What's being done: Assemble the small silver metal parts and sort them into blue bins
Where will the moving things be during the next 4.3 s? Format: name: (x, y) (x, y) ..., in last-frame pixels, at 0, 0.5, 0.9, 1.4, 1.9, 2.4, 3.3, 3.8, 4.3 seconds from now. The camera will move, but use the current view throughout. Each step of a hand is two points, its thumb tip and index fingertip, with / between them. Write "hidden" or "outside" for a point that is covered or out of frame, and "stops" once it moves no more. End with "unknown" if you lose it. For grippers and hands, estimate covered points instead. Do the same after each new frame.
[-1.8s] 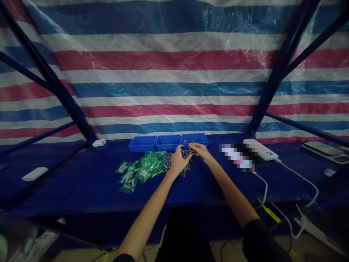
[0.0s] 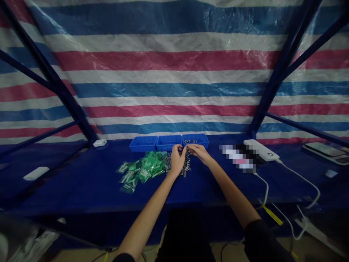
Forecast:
small silver metal part: (186, 146) (193, 147) hidden hidden hidden hidden hidden hidden hidden
small silver metal part: hidden hidden hidden (186, 148) (186, 147) (193, 145) (191, 145) hidden hidden
left hand: (186, 149)/(184, 148) (192, 162)/(192, 161) (190, 160)/(192, 158) (186, 149)/(188, 148) (186, 149)/(188, 147) (192, 161)/(191, 159) (190, 160)/(188, 160) (186, 153)/(188, 152) (183, 148)/(184, 147)
right hand: (188, 146)/(186, 147) (192, 145)/(192, 145) (191, 144)/(190, 139) (187, 149)/(184, 149) (188, 147)/(185, 147) (192, 143)/(192, 146) (193, 147)/(190, 145) (189, 149)/(187, 148) (184, 151)/(183, 148)

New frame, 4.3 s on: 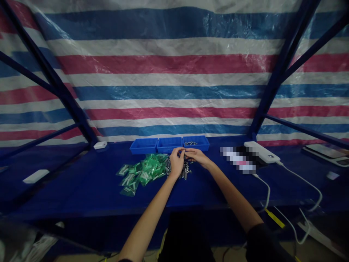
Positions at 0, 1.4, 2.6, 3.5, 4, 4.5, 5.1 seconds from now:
left hand: (184, 150)/(185, 150) (190, 156)/(189, 155) (191, 155)/(190, 154) (188, 153)/(188, 149) (183, 149)/(182, 148) (182, 149)/(182, 149) (191, 156)/(190, 154)
right hand: (185, 153)/(184, 150) (192, 146)/(191, 143) (191, 146)/(189, 147) (188, 149)/(186, 150) (185, 156)/(184, 153) (185, 154)/(184, 152) (191, 148)/(191, 148)

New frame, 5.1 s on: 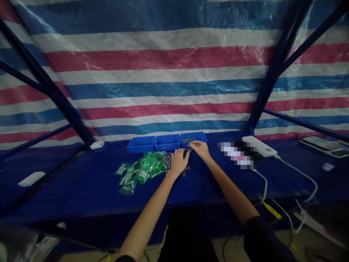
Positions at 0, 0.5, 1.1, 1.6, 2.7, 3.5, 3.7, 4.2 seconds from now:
small silver metal part: hidden hidden hidden hidden (185, 150) (183, 147) (184, 147) (191, 140)
left hand: (188, 153)/(188, 151) (188, 158)/(188, 155) (188, 157)/(187, 157) (186, 156)/(185, 155) (185, 153)/(186, 150) (184, 148)/(183, 148) (185, 148)/(183, 150) (192, 160)/(193, 155)
right hand: (189, 144)/(189, 145) (193, 144)/(192, 144) (190, 147)/(189, 145) (188, 156)/(186, 151) (187, 152)/(186, 149) (185, 148)/(182, 147) (185, 148)/(182, 148) (192, 141)/(191, 139)

